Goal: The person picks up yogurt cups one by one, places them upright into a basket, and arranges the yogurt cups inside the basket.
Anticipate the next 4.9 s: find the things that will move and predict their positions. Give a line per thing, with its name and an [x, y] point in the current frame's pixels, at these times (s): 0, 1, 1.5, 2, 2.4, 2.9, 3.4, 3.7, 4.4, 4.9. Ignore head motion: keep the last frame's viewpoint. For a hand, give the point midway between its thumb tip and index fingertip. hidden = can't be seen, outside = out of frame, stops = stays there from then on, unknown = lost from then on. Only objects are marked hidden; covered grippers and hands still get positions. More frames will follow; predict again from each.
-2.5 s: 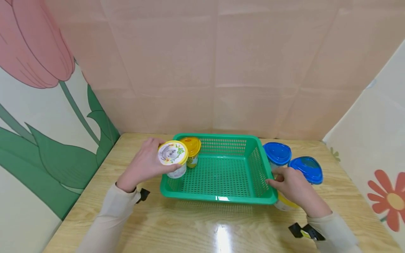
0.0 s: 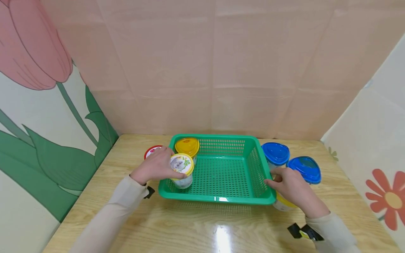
left hand: [186, 169] [190, 171] [191, 173] stops

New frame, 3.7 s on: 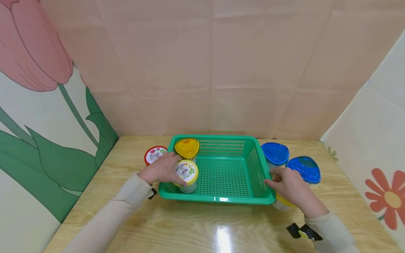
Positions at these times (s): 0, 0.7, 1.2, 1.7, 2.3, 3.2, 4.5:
left hand: [192, 175] [191, 175] [191, 175] [191, 175] [189, 169] [165, 152] [164, 155]

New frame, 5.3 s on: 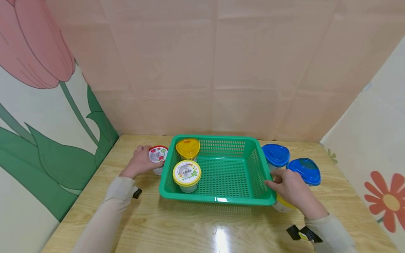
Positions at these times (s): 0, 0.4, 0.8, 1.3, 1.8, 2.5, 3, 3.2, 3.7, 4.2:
yogurt cup with red-rimmed koala lid: [158, 159] [158, 159] [157, 159] [156, 158] [155, 157] [155, 153] [154, 152] [155, 150] stops
left hand: [165, 157] [165, 157] [164, 157] [162, 156] [161, 155] [161, 152] [160, 150] [160, 149] [159, 147] [160, 146]

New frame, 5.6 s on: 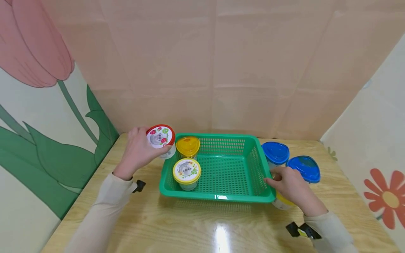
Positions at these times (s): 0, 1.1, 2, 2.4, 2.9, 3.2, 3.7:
yogurt cup with red-rimmed koala lid: [161, 141] [172, 138] [185, 136] [190, 137] [197, 137] [199, 139] [205, 141]
left hand: [167, 139] [178, 137] [191, 135] [196, 135] [204, 135] [206, 136] [212, 139]

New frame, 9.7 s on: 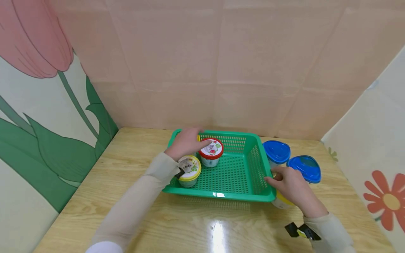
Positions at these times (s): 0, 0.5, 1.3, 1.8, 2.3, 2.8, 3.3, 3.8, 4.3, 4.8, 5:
yogurt cup with yellow-rimmed koala lid: [283, 200] [283, 200] [283, 200] [283, 200] [283, 200] [283, 200] [283, 200] [283, 189] [284, 190] [288, 190] [288, 188]
left hand: [215, 137] [185, 136] [173, 151] [177, 152] stops
right hand: [274, 178] [274, 178] [273, 179] [274, 180] [286, 172] [296, 181] [297, 191] [296, 191] [297, 192] [303, 191] [303, 189]

